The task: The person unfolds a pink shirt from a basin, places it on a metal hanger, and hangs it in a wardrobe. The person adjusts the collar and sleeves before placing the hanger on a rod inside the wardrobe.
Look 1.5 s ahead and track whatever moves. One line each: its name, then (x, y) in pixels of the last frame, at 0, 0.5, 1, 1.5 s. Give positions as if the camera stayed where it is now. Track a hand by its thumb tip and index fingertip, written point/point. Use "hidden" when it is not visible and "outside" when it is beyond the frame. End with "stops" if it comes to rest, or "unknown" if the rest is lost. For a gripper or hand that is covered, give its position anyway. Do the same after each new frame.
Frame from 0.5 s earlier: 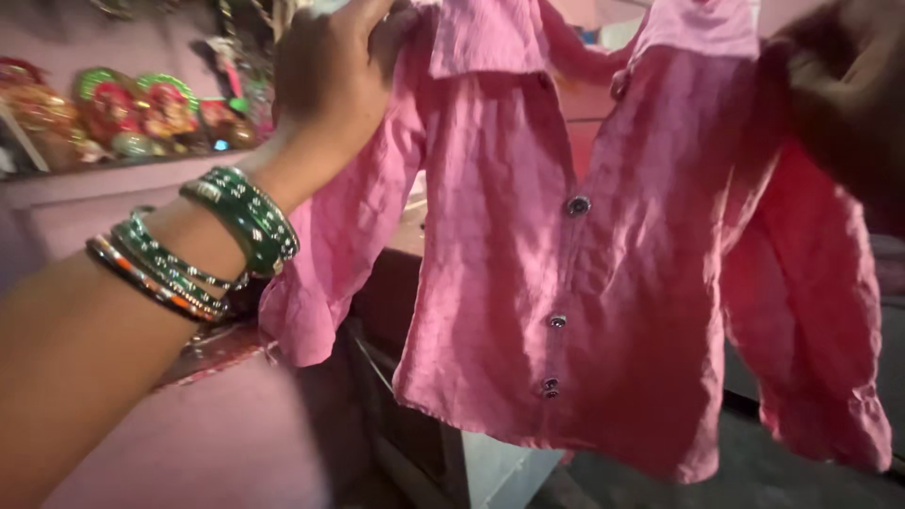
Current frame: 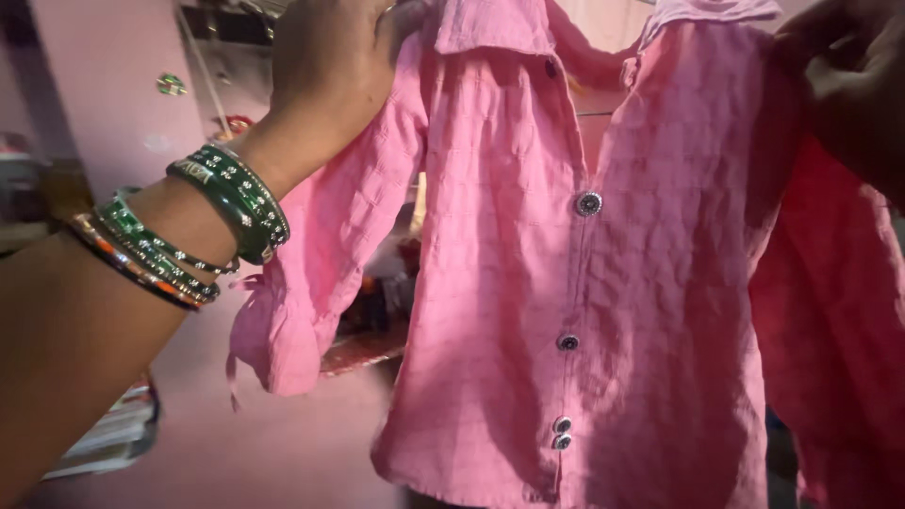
pink shirt on a metal hanger: (583, 254) (581, 254) (590, 237) (584, 256)
left hand: (410, 11)/(409, 5) outside/(390, 4) outside (400, 2)/(390, 8)
right hand: (810, 49)/(792, 60) (803, 52)/(793, 52) (792, 20)/(789, 25) (780, 35)/(765, 61)

